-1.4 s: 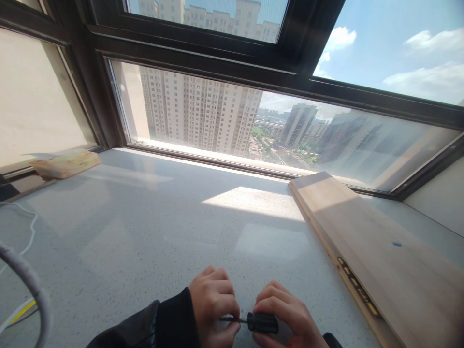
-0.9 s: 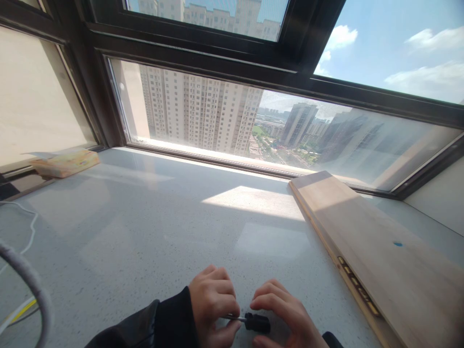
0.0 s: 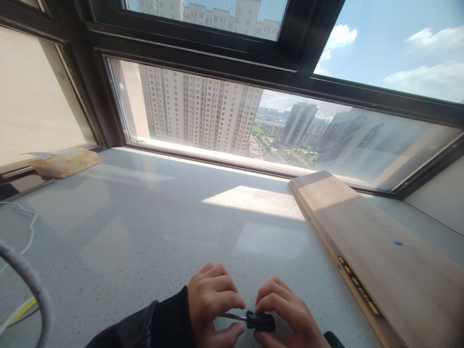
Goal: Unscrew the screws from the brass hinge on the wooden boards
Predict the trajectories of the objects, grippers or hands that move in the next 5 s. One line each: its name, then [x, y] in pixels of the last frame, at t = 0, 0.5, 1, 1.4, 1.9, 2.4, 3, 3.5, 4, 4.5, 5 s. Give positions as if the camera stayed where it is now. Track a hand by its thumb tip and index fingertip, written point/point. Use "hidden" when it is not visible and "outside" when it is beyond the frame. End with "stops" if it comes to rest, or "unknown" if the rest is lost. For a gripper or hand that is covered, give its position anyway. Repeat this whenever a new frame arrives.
left hand: [242, 323]/[245, 310] [238, 322]/[240, 314] [240, 317]/[238, 318] [240, 317]/[238, 318] [239, 325]/[244, 309] [236, 323]/[238, 315] [236, 316]/[235, 317] [237, 311]/[236, 316] [238, 326]/[244, 306] [239, 321]/[242, 315] [238, 314]/[238, 316]
right hand: [258, 329]/[260, 323] [257, 335]/[257, 322] [260, 343]/[257, 308] [257, 339]/[254, 309] [261, 330]/[261, 322] [260, 337]/[261, 326] [258, 347]/[256, 307] [257, 327]/[258, 321] [262, 323]/[260, 317] [259, 336]/[256, 319] [262, 347]/[258, 305]

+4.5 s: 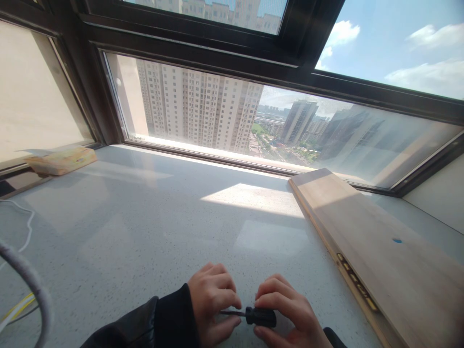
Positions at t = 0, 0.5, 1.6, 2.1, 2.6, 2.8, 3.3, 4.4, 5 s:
left hand: [238, 318]/[241, 312] [237, 311]/[237, 313] [240, 319]/[242, 310] [238, 315]/[241, 316] [239, 313]/[238, 315] [240, 311]/[240, 313] [238, 323]/[242, 309] [238, 312]/[239, 313] [240, 319]/[245, 304]
right hand: [258, 332]/[256, 316] [261, 344]/[258, 302] [260, 323]/[259, 312] [259, 337]/[259, 317] [259, 347]/[255, 305] [254, 337]/[253, 308] [264, 323]/[263, 317] outside/[259, 302] [262, 325]/[259, 316]

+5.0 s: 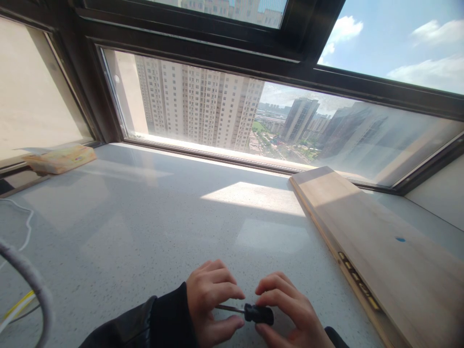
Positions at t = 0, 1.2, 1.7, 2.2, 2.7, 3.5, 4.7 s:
left hand: [240, 319]/[245, 303] [238, 314]/[240, 315] [240, 310]/[239, 313] [242, 325]/[246, 303] [241, 324]/[245, 305] [239, 310]/[240, 312] [241, 324]/[243, 314]
right hand: [263, 325]/[259, 315] [263, 345]/[260, 313] [255, 344]/[252, 304] [262, 320]/[258, 309] [261, 323]/[257, 312] [259, 343]/[255, 299] [261, 330]/[257, 315]

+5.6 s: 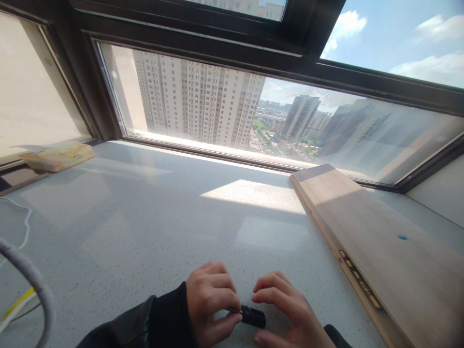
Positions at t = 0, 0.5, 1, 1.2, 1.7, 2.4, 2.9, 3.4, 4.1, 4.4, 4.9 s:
right hand: [257, 346]/[253, 305] [264, 321]/[260, 312] [262, 324]/[260, 314] [262, 325]/[261, 314] [260, 335]/[259, 298] [264, 322]/[261, 315] [262, 321]/[260, 316] [262, 340]/[259, 300] [263, 323]/[257, 313] [260, 322]/[256, 311] [259, 328]/[256, 316]

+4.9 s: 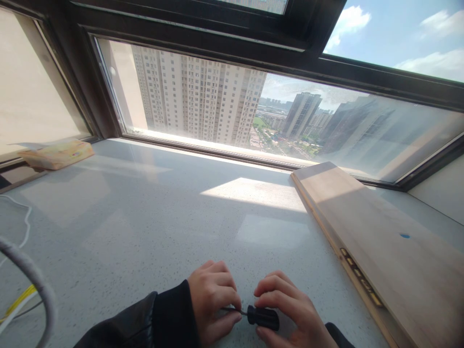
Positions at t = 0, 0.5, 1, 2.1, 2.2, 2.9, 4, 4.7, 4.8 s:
left hand: [239, 317]/[241, 312] [237, 310]/[238, 309] [239, 309]/[240, 308] [239, 312]/[239, 312] [239, 312]/[239, 310] [241, 307]/[241, 307] [239, 310]/[242, 313] [239, 307]/[239, 311] [240, 314]/[242, 307]
right hand: [260, 326]/[257, 314] [258, 343]/[254, 296] [260, 321]/[255, 311] [261, 330]/[260, 314] [259, 331]/[258, 304] [259, 328]/[257, 307] [263, 327]/[263, 313] [257, 326]/[254, 313] [264, 321]/[258, 314]

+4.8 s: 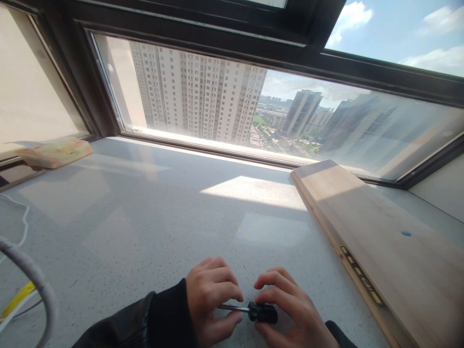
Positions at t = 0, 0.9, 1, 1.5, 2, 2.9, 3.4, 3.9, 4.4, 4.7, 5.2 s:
right hand: [264, 319]/[258, 313] [259, 328]/[259, 313] [260, 328]/[259, 312] [259, 346]/[256, 299] [266, 315]/[261, 310] [263, 321]/[262, 310] [263, 332]/[261, 297] [266, 315]/[260, 310] [265, 317]/[262, 311] [263, 320]/[261, 311] [258, 336]/[256, 302]

